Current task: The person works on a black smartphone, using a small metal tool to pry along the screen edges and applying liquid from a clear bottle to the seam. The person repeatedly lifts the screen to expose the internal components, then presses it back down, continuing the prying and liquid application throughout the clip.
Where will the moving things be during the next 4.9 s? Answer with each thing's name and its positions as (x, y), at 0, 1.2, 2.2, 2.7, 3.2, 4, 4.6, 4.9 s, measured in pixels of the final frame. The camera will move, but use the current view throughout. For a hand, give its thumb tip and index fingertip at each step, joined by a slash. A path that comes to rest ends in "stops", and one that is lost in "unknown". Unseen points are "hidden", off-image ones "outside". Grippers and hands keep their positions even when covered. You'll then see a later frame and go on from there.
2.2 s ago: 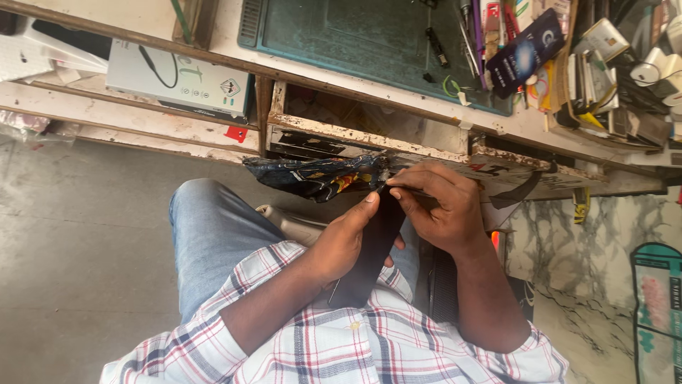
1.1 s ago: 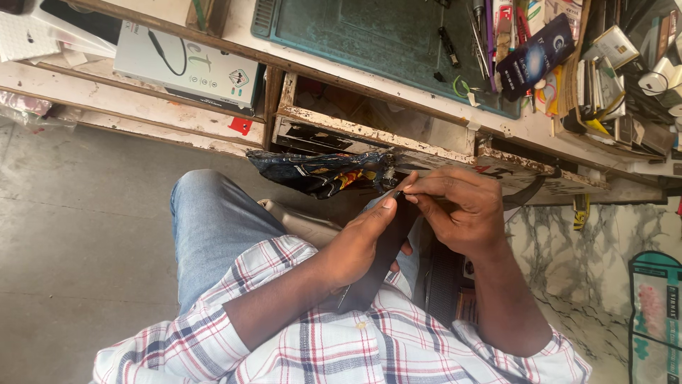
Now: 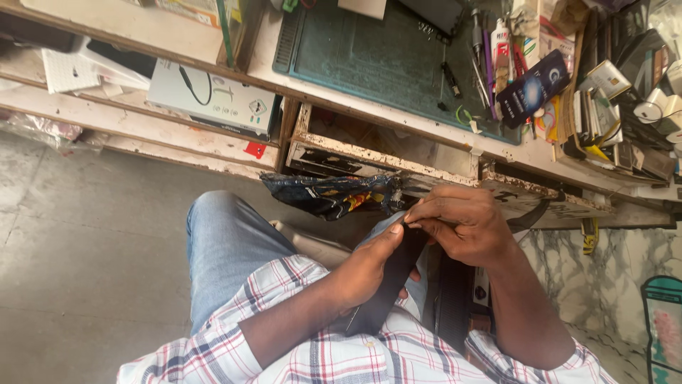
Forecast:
black smartphone: (390, 279) (392, 273) (387, 280) (386, 286) (386, 270) (383, 262) (383, 219) (390, 150)
thin metal pry tool: (428, 221) (430, 216) hidden hidden (406, 197) (380, 183) (361, 140) (359, 81)
left hand: (399, 225)/(422, 219) (397, 222)/(428, 232) (399, 224)/(427, 241) (394, 226)/(426, 253) (388, 211)/(423, 223) (373, 199)/(416, 189) (365, 160)/(400, 144) (366, 97)/(395, 84)
right hand: (415, 220)/(411, 215) (426, 214)/(420, 208) (421, 218)/(410, 217) (414, 227)/(403, 224) (427, 205)/(416, 175) (449, 222)/(449, 201) outside outside

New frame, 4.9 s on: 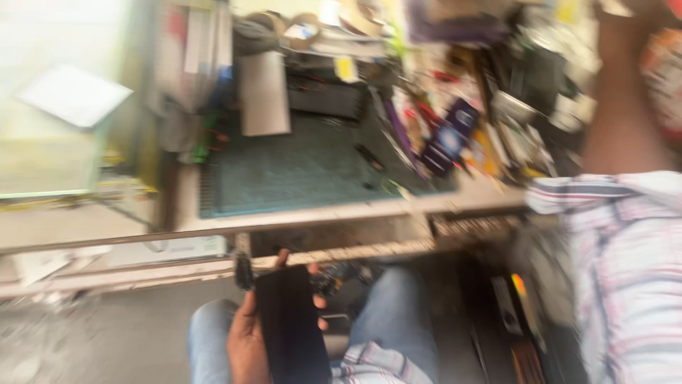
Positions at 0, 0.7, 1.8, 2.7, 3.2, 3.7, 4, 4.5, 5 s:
black smartphone: (292, 325) (285, 315) (299, 296) (262, 311) outside outside outside outside outside
clear spray bottle: hidden hidden (339, 126) (307, 125) (305, 158) (303, 285) (291, 300) (285, 304) (284, 306)
thin metal pry tool: (243, 271) (232, 245) (248, 239) (211, 244) (163, 324) (229, 325) (233, 325) stops
left hand: (251, 287)/(285, 250) (239, 267)/(277, 232) (256, 257)/(288, 225) (215, 266)/(258, 231) (162, 350)/(220, 299) (202, 352)/(277, 311) (210, 356)/(287, 318) (212, 354)/(292, 323) (217, 353)/(295, 329)

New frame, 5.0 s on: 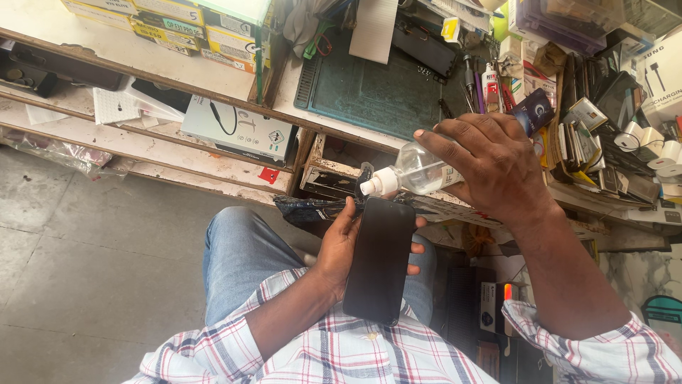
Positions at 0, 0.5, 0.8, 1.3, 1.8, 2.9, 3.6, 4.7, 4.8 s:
clear spray bottle: (419, 170) (411, 174) (410, 174) (408, 173) (406, 172) (406, 177) stops
left hand: (347, 195)/(404, 199) (349, 197)/(402, 195) (349, 198)/(401, 196) (347, 198)/(402, 205) (346, 195)/(402, 206) (347, 200)/(401, 210) stops
right hand: (438, 177)/(420, 134) (431, 174)/(410, 138) (434, 173)/(410, 139) (429, 167)/(407, 139) (429, 161)/(406, 139) (424, 163)/(405, 145) stops

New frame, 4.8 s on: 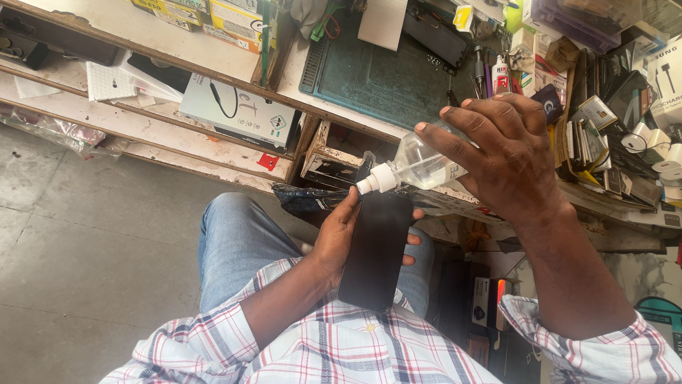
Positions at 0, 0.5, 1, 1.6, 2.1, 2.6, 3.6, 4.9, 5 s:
black smartphone: (375, 251) (372, 246) (372, 249) (364, 251) (369, 267) (371, 272) (368, 280) stops
clear spray bottle: (419, 161) (432, 145) (442, 45) (417, 71) stops
thin metal pry tool: (367, 164) (361, 167) (359, 169) (373, 171) (394, 194) (401, 201) (415, 216) stops
left hand: (353, 184)/(407, 198) (346, 179)/(396, 174) (341, 181)/(394, 175) (334, 173)/(401, 188) (357, 188)/(413, 215) (361, 190)/(420, 229) (371, 206)/(413, 255) (376, 202)/(419, 256) (373, 199)/(420, 256)
right hand: (443, 145)/(422, 128) (410, 179)/(435, 106) (409, 55)/(458, 10) (406, 159)/(410, 111) (395, 218)/(383, 173) (398, 208)/(394, 203) (411, 224)/(404, 221) (406, 232)/(401, 224) (410, 229)/(403, 222)

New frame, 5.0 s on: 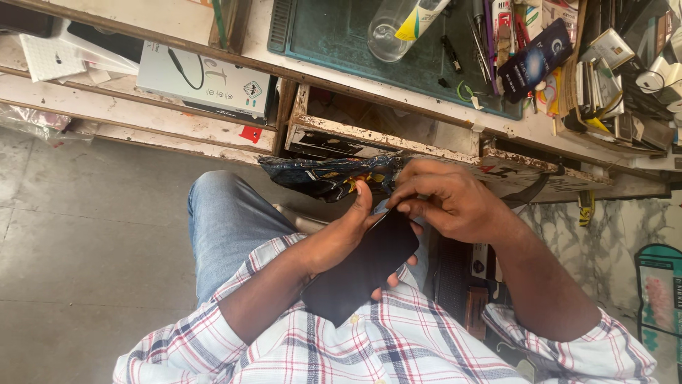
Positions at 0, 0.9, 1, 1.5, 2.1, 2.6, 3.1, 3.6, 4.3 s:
black smartphone: (362, 268) (353, 275) (357, 272) (366, 259) (364, 252) (361, 252) (358, 254) (359, 256) (364, 268)
thin metal pry tool: (408, 199) (416, 226) (417, 229) (431, 202) (432, 203) (431, 205) (423, 208) stops
left hand: (359, 181)/(414, 235) (363, 190)/(403, 250) (362, 187)/(407, 245) (360, 181)/(418, 228) (345, 178)/(413, 219) (344, 179)/(410, 219) (350, 181)/(408, 218) (355, 185)/(406, 222) (372, 193)/(409, 253)
right hand: (402, 209)/(394, 202) (394, 242)/(390, 235) (401, 238)/(397, 232) (422, 206)/(417, 199) (419, 206)/(415, 193) (413, 207)/(415, 193) (405, 204)/(407, 193) (405, 207)/(407, 197) (417, 213)/(405, 206)

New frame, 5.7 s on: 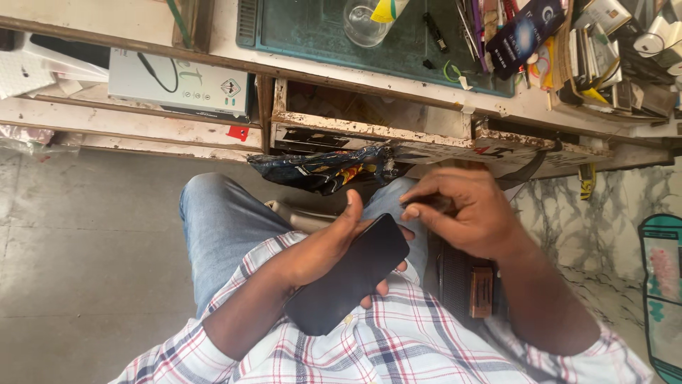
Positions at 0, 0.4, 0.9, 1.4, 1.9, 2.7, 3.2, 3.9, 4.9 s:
black smartphone: (348, 275) (351, 270) (349, 271) (351, 282) (351, 295) (349, 299) (344, 305) (351, 291) (351, 312)
thin metal pry tool: (428, 202) (424, 210) (414, 216) (415, 225) hidden hidden hidden hidden hidden
left hand: (350, 193)/(405, 240) (348, 191)/(403, 232) (353, 196)/(395, 242) (369, 205)/(390, 262) (376, 211)/(399, 261) (362, 208)/(399, 250) (352, 205)/(400, 253) (358, 208)/(399, 251) (376, 253)/(411, 247)
right hand: (411, 211)/(405, 200) (406, 212)/(402, 203) (400, 215)/(397, 206) (402, 223)/(395, 217) (405, 238)/(393, 234) (387, 249)/(375, 244) (373, 255)/(364, 253) (394, 251)/(386, 243) (388, 277)/(375, 280)

